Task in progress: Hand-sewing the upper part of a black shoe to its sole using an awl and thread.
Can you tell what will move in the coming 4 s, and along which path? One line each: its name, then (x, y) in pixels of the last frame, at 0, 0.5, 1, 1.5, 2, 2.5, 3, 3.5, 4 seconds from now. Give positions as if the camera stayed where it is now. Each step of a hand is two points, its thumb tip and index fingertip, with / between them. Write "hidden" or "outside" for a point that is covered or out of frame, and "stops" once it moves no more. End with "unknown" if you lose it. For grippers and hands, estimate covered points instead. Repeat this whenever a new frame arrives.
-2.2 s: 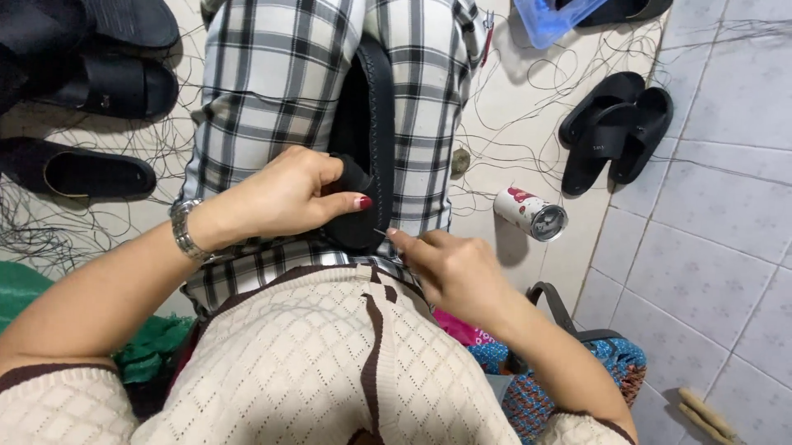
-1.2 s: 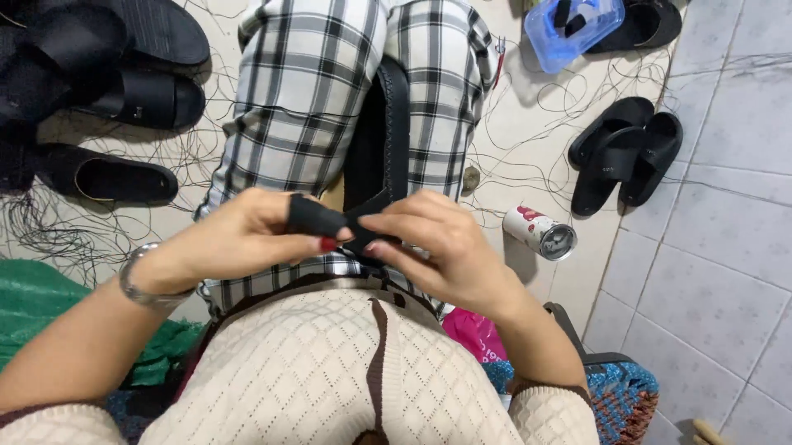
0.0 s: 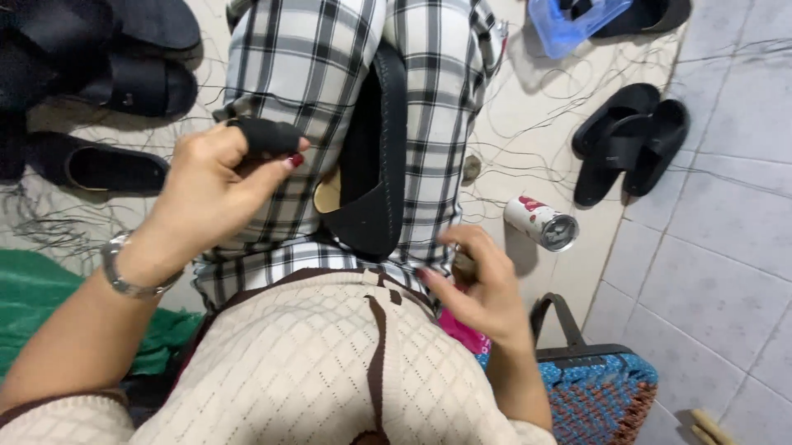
wooden-handled awl: (463, 267) (426, 253) (431, 256) (436, 260) (420, 245) (430, 244) (427, 248) (409, 245) (423, 253)
left hand: (294, 172)/(306, 158) (261, 167)/(276, 163) (211, 153)/(203, 151) (320, 239)/(319, 210) (153, 134)/(131, 130) (361, 206)/(316, 204) (376, 211)/(334, 219) (367, 214)/(329, 218) (383, 231)/(350, 230)
right hand: (428, 275)/(430, 251) (448, 237)/(440, 225) (698, 250)/(739, 237) (411, 252)/(411, 246) (423, 260)/(405, 224) (429, 259)/(400, 228) (434, 266)/(402, 230) (426, 266)/(402, 239) (409, 252)/(417, 204)

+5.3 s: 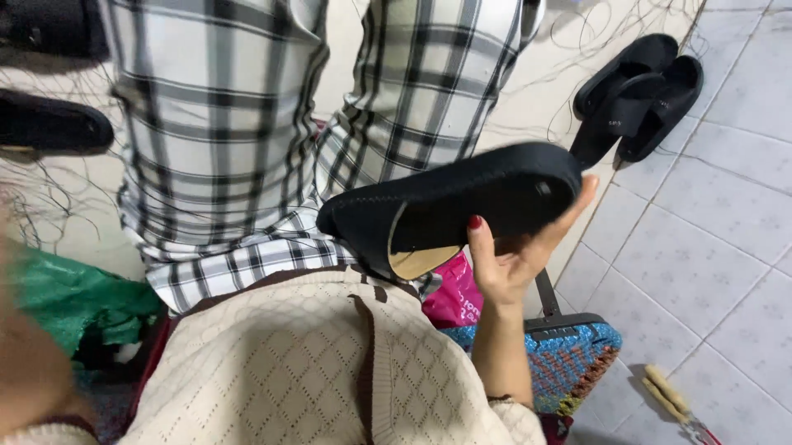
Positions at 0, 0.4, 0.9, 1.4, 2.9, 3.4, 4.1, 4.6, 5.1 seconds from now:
black slide shoe with stitched sole: (452, 208) (367, 138) (358, 146) (365, 150) (361, 130) (361, 130) (372, 129) (360, 135) (360, 135)
wooden-handled awl: hidden (450, 267) (423, 263) (396, 259) (466, 263) (430, 244) (408, 240) (419, 261) (393, 257)
left hand: (172, 259)/(156, 276) (249, 259)/(248, 250) (294, 196)/(296, 185) (311, 213)/(307, 218) (248, 142)/(265, 123) (186, 87)/(161, 60) (364, 199)/(314, 200) (259, 216)/(239, 210) (302, 191)/(291, 188)
right hand: (478, 217)/(595, 184) (396, 118)/outside (373, 244)/(363, 226) (400, 269)/(390, 239) (422, 265)/(427, 243) (422, 255)/(397, 218) (419, 257)/(393, 227) (411, 237)/(399, 192) (384, 254)/(381, 223)

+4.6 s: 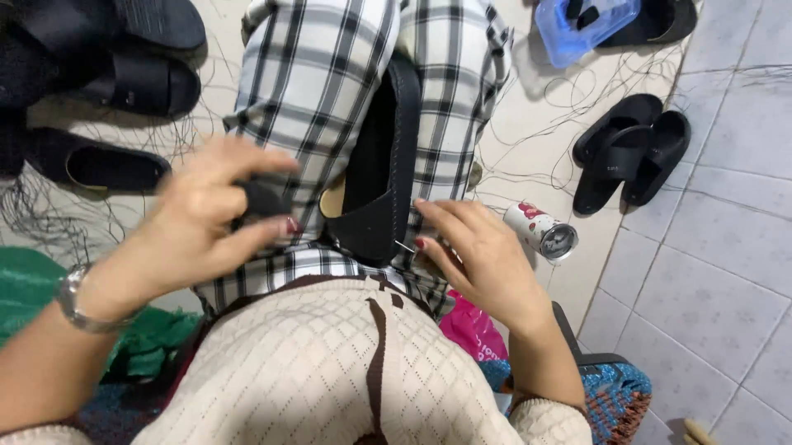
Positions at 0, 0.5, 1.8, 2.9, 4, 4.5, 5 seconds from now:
wooden-handled awl: (427, 257) (406, 260) (458, 267) hidden (435, 247) (434, 249) (409, 238)
left hand: (295, 222)/(279, 217) (330, 205)/(320, 204) (305, 170)/(317, 155) (95, 115)/(104, 107) (153, 92)/(125, 79) (368, 225)/(342, 220) (375, 223)/(337, 221)
right hand: (420, 244)/(411, 206) (396, 263)/(394, 237) (425, 271)/(433, 238) outside/(782, 303) (430, 260)/(413, 228) (431, 261)/(403, 235) (422, 252)/(400, 231)

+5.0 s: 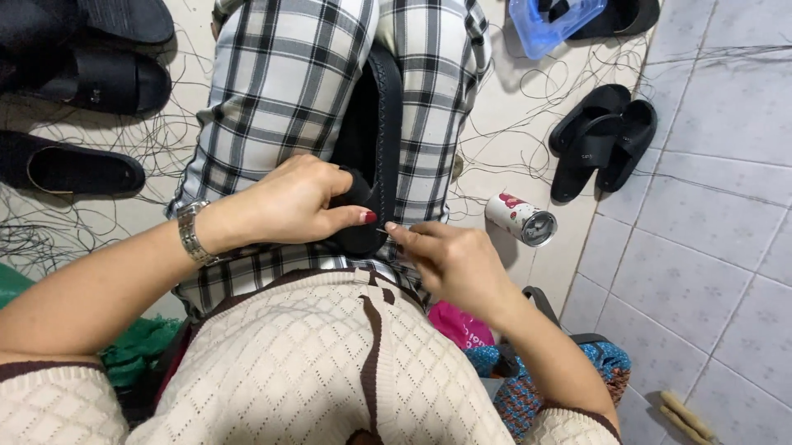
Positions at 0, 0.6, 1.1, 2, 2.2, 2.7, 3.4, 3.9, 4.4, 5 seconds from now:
wooden-handled awl: (401, 235) (398, 241) (398, 245) (399, 253) (398, 247) (478, 270) (613, 244) (502, 242) (424, 256) (428, 238)
left hand: (367, 221)/(328, 220) (355, 210)/(313, 214) (302, 245)/(327, 209) (322, 184)/(315, 182) (332, 195)/(330, 197) (293, 154)/(306, 146) (86, 89)/(91, 80) (267, 244)/(234, 257) (274, 248)/(223, 261) (352, 209)/(333, 194)
right hand: (415, 249)/(392, 228) (396, 252)/(383, 231) (394, 233)/(387, 192) (394, 271)/(389, 242) (390, 261)/(386, 235) (450, 276)/(443, 252) (628, 216)/(650, 207) (528, 220)/(533, 190) (401, 241)/(405, 247) (423, 253)/(396, 219)

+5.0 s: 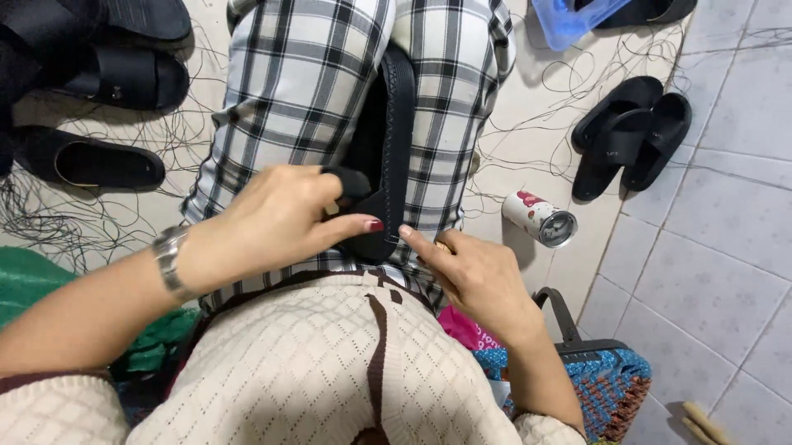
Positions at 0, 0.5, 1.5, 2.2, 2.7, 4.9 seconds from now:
black slide shoe with stitched sole: (382, 153) (382, 152) (385, 150) (456, 220) (367, 155) (378, 153)
wooden-handled awl: (437, 246) (439, 243) (403, 237) (421, 246) (437, 255) hidden
left hand: (360, 216)/(342, 200) (376, 215)/(329, 217) (372, 214)/(330, 212) (336, 291)/(306, 288) (322, 213)/(337, 201) (233, 162)/(236, 139)
right hand: (432, 260)/(404, 226) (437, 256)/(404, 230) (405, 253)/(387, 234) (489, 227)/(586, 184) (375, 163)/(386, 79) unknown

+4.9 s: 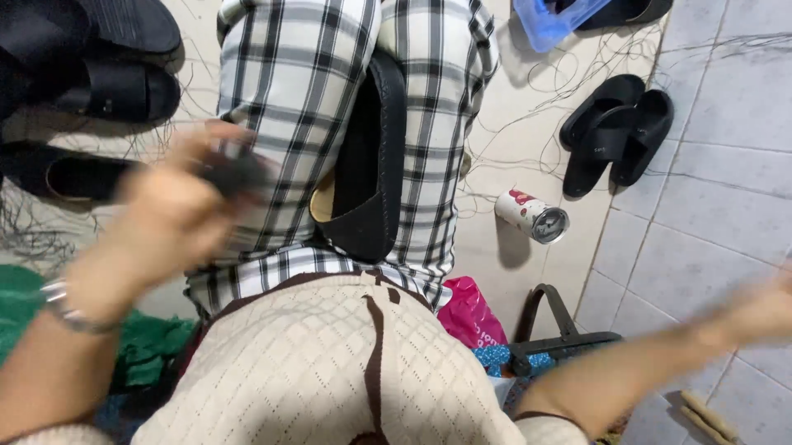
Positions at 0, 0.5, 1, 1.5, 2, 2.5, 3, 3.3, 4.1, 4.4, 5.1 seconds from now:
wooden-handled awl: hidden (438, 253) (425, 248) (428, 245) (407, 238) (405, 243) (396, 263) (390, 257) (429, 228) (449, 251) (539, 240)
left hand: (223, 176)/(224, 153) (323, 271)/(334, 241) (157, 131)/(147, 131) (354, 232)/(307, 236) (365, 227)/(335, 232) (286, 214)/(282, 210) (317, 243)/(330, 235) (305, 196)/(288, 202) (279, 180)/(295, 170) (275, 186)/(293, 175) (279, 234)/(261, 240)

